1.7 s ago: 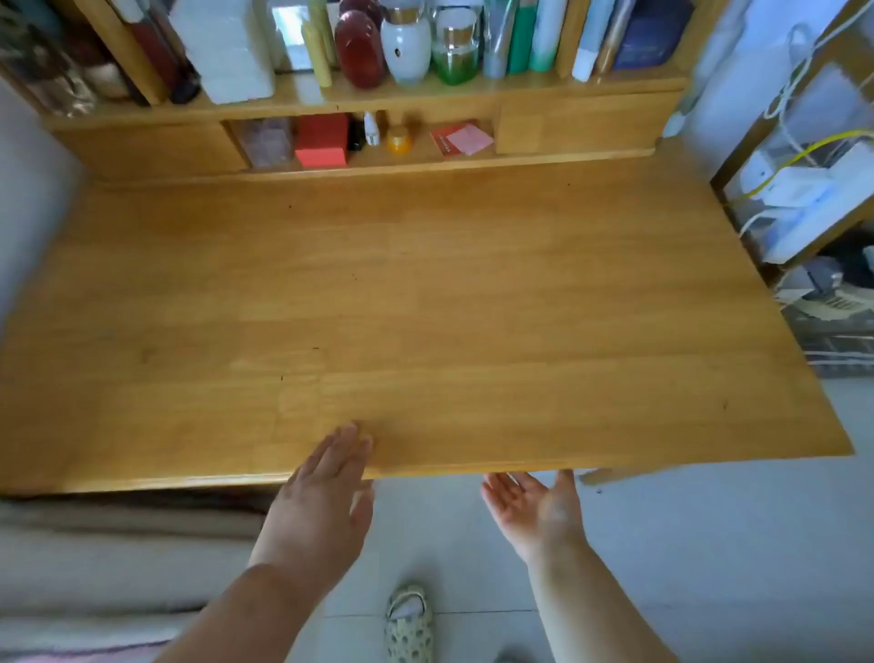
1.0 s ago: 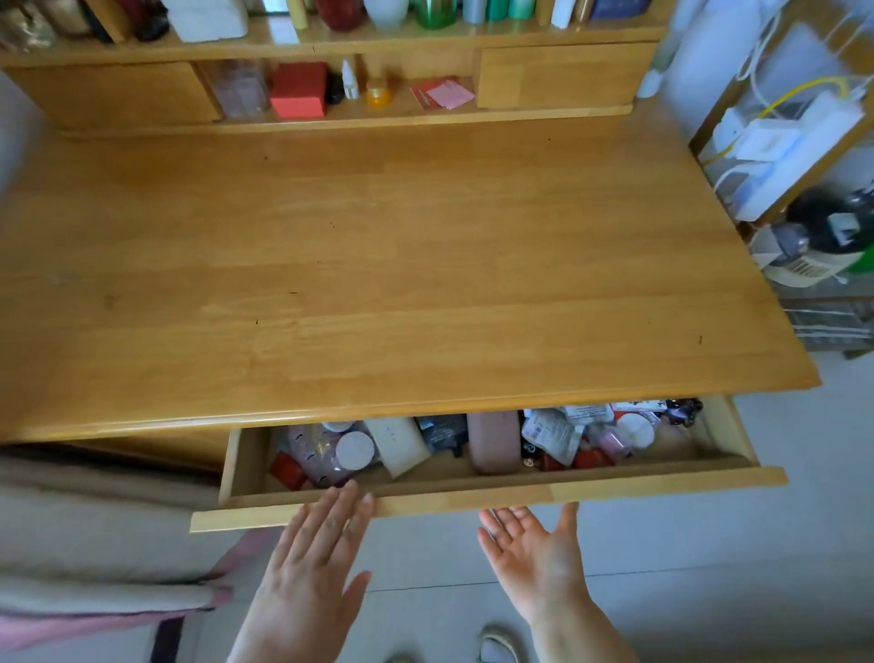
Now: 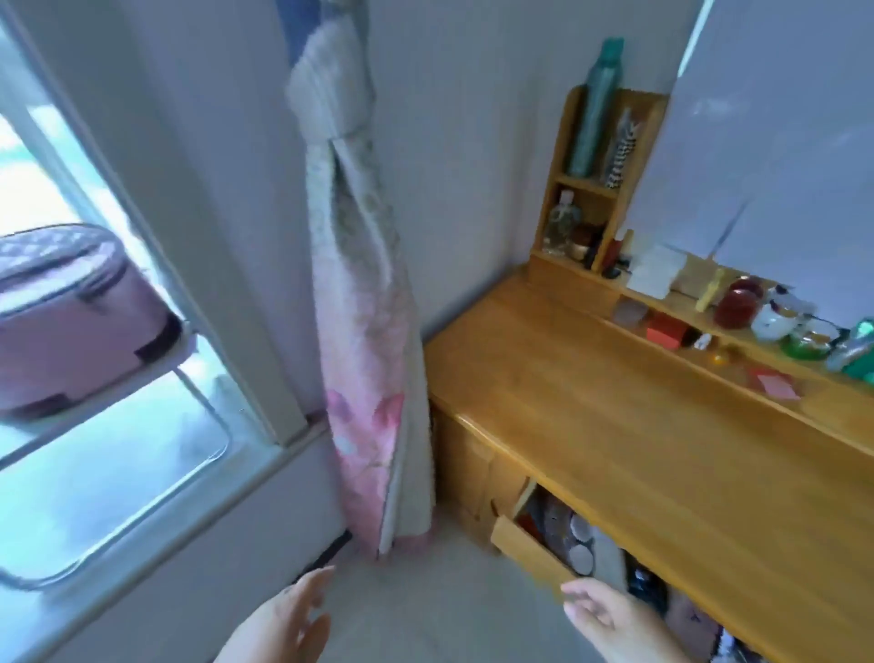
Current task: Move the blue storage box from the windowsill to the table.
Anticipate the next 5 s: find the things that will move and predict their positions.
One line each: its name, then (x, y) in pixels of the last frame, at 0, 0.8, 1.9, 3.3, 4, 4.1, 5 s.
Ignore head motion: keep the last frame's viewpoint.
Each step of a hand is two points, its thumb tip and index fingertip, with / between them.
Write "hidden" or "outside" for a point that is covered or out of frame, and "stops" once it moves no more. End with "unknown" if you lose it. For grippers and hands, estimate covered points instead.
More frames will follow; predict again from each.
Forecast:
right hand: (564, 593)/(561, 573) outside outside outside unknown

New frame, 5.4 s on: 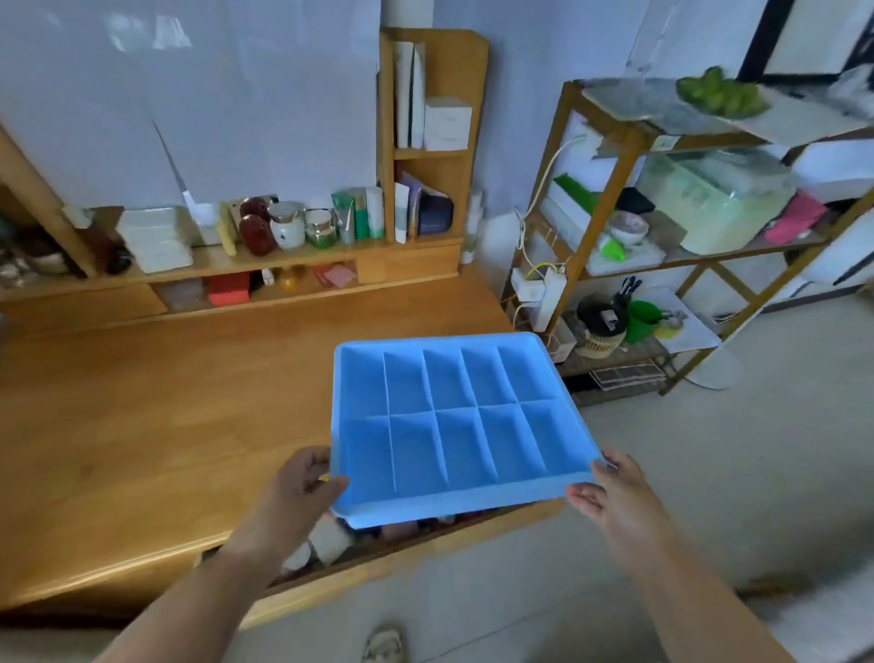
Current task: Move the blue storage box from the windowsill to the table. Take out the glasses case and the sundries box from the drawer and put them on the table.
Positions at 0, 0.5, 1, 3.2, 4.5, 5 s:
blue ten-compartment storage box: (457, 427) (457, 359) (455, 345) stops
dusty beige-pink glasses case: (399, 529) (399, 529) (399, 529) (399, 529) (410, 524) (272, 438)
left hand: (335, 479)/(340, 459) (381, 398)/(383, 384) (387, 544)/(377, 521) outside (455, 543)/(428, 525) (259, 454)/(246, 453)
right hand: (590, 462)/(586, 455) (552, 378)/(551, 370) (529, 493)/(519, 477) (544, 579)/(542, 577) (456, 582)/(427, 517) (445, 545)/(430, 537)

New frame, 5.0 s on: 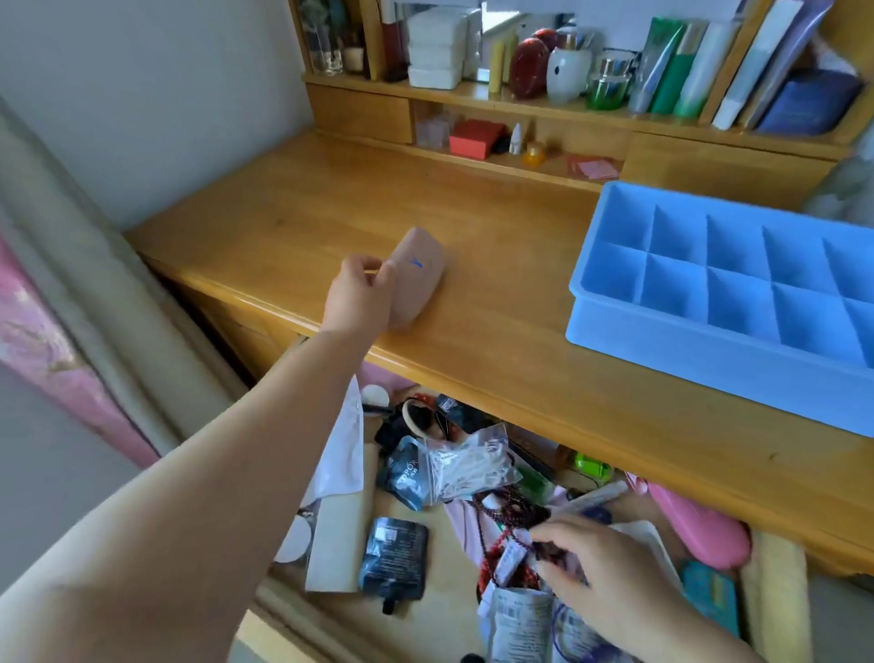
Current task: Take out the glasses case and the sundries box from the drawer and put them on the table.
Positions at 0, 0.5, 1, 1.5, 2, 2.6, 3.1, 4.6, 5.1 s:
bright pink glasses case: (699, 526) (699, 526) (639, 513) (552, 542) (468, 304) (468, 294) stops
cream glasses case: (341, 533) (341, 533) (362, 496) (331, 469) (338, 423) (337, 488) (280, 399) (336, 264) (336, 264)
brown patterned glasses case: (260, 506) (260, 506) (260, 506) (260, 506) (260, 506) (260, 506) (260, 506) (317, 438) (374, 306)
black comb in white packet: (341, 444) (341, 444) (341, 444) (328, 426) (353, 361) (374, 413) (485, 532) (498, 554) (498, 554)
left hand: (386, 263)/(378, 263) (359, 513)/(348, 507) (372, 544)/(319, 504) (298, 484)/(305, 494) (266, 445)/(310, 412) (273, 528)/(306, 463) (195, 439)/(249, 405) (313, 467)/(304, 436) (381, 356)/(352, 296)
right hand: (530, 550)/(514, 522) (595, 525)/(593, 479) (632, 560)/(671, 490) (568, 536)/(555, 518) (475, 324)/(483, 288) (380, 453)/(365, 431) (504, 481)/(507, 508) (447, 541)/(427, 519) (451, 352)/(441, 331)

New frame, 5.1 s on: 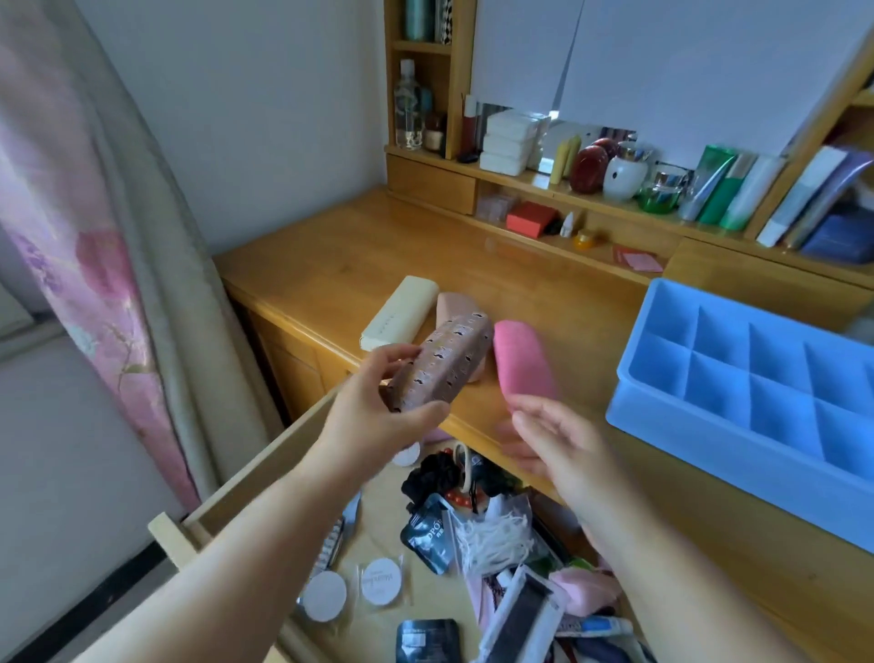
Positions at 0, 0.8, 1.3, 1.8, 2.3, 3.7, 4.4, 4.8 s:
brown patterned glasses case: (440, 362) (554, 501) (563, 505) (547, 476) (461, 383) (346, 300) stops
light pink triangular glasses case: (413, 425) (413, 425) (413, 425) (413, 425) hidden (415, 436) (374, 351) (429, 286)
left hand: (445, 410)/(424, 351) (558, 513)/(539, 438) (584, 544)/(564, 451) (545, 495)/(514, 415) (464, 422)/(446, 356) (402, 458)/(387, 425) (331, 366)/(316, 328) (424, 321)/(388, 301)
right hand: (508, 416)/(500, 395) (567, 437)/(513, 433) (568, 455)/(509, 441) (584, 432)/(510, 435) (479, 383)/(465, 361) (522, 460)/(529, 468) (529, 461)/(534, 473) (530, 432)/(551, 372)

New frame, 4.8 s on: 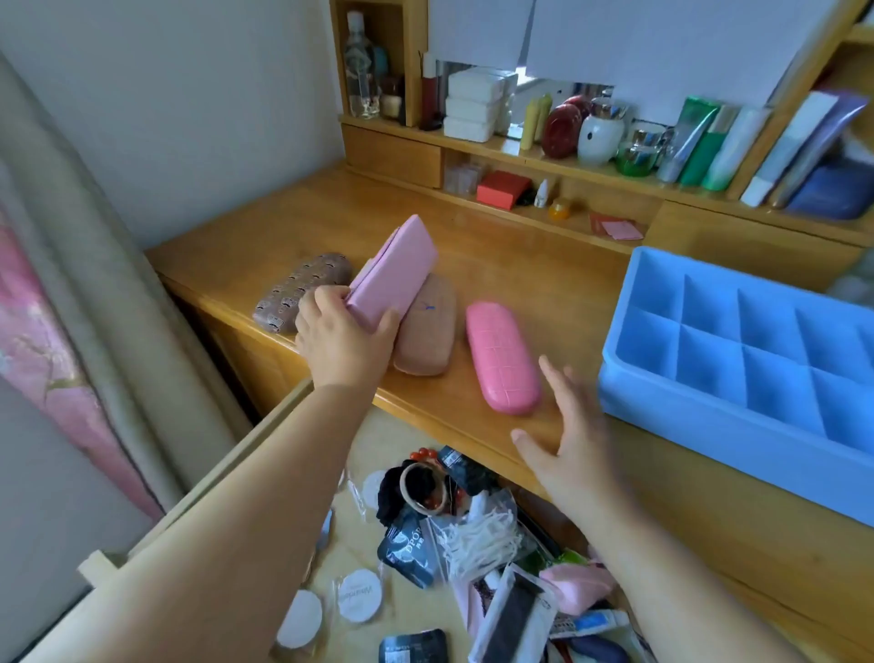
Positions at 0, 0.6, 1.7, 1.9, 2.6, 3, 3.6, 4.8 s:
black comb in white packet: (513, 618) (513, 618) (449, 624) (426, 631) (408, 662) stops
small brown box with window lid: hidden hidden (562, 534) (562, 534) (533, 584) (534, 570) (515, 545) (517, 411)
pink cloth: (578, 585) (578, 585) (568, 662) outside outside stops
left hand: (388, 313)/(346, 294) (437, 503)/(429, 489) (384, 627)/(403, 584) (379, 591)/(392, 544) (475, 585)/(483, 541) (500, 575)/(494, 578) (591, 615)/(517, 507) (492, 408)/(497, 349)
right hand: (511, 429)/(530, 362) (525, 522)/(512, 506) (536, 656)/(525, 605) (544, 603)/(544, 618) (549, 595)/(548, 566) (550, 584)/(559, 544) (543, 535)/(486, 519) (554, 440)/(554, 438)

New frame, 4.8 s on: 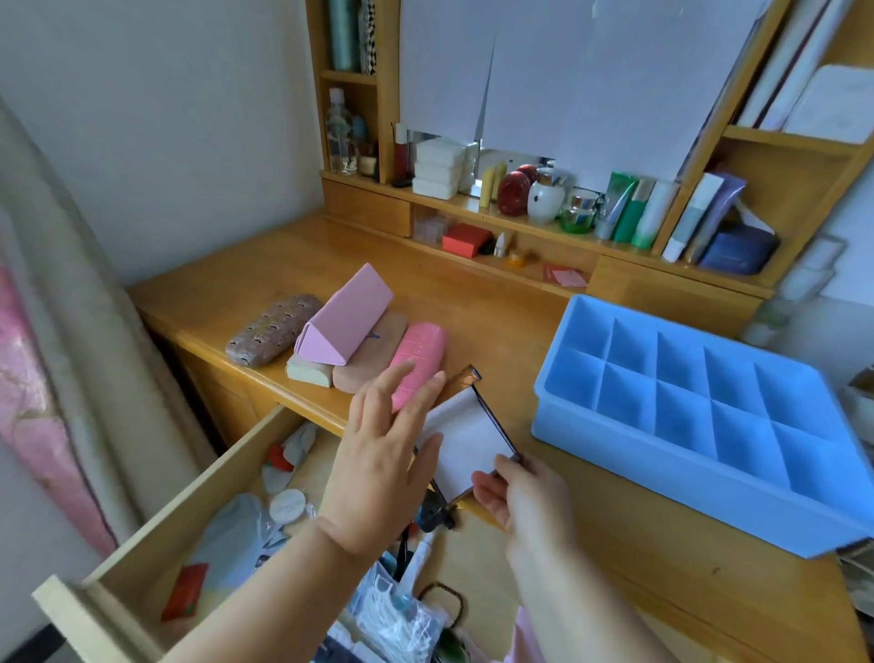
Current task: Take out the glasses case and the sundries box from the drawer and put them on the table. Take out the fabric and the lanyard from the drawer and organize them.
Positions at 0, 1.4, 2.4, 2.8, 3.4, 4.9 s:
small brown box with window lid: (464, 437) (503, 348) stops
yellow cloth: hidden hidden (415, 491) (401, 550) (416, 611) outside
grey cloth: (289, 455) (289, 455) (289, 455) (289, 455) (387, 541) outside
light blue cloth: (235, 540) (235, 540) (235, 540) (235, 540) (235, 540) (641, 649)
pink cloth: (523, 638) (523, 638) (523, 638) hidden hidden outside
left hand: (432, 430)/(435, 378) (361, 518)/(380, 511) (262, 528)/(286, 502) (281, 531)/(298, 502) (347, 535)/(360, 519) outside
right hand: (493, 462)/(492, 461) (505, 519)/(494, 501) (433, 509)/(432, 493) (430, 590)/(427, 598) (435, 582)/(412, 584) (632, 661)/outside

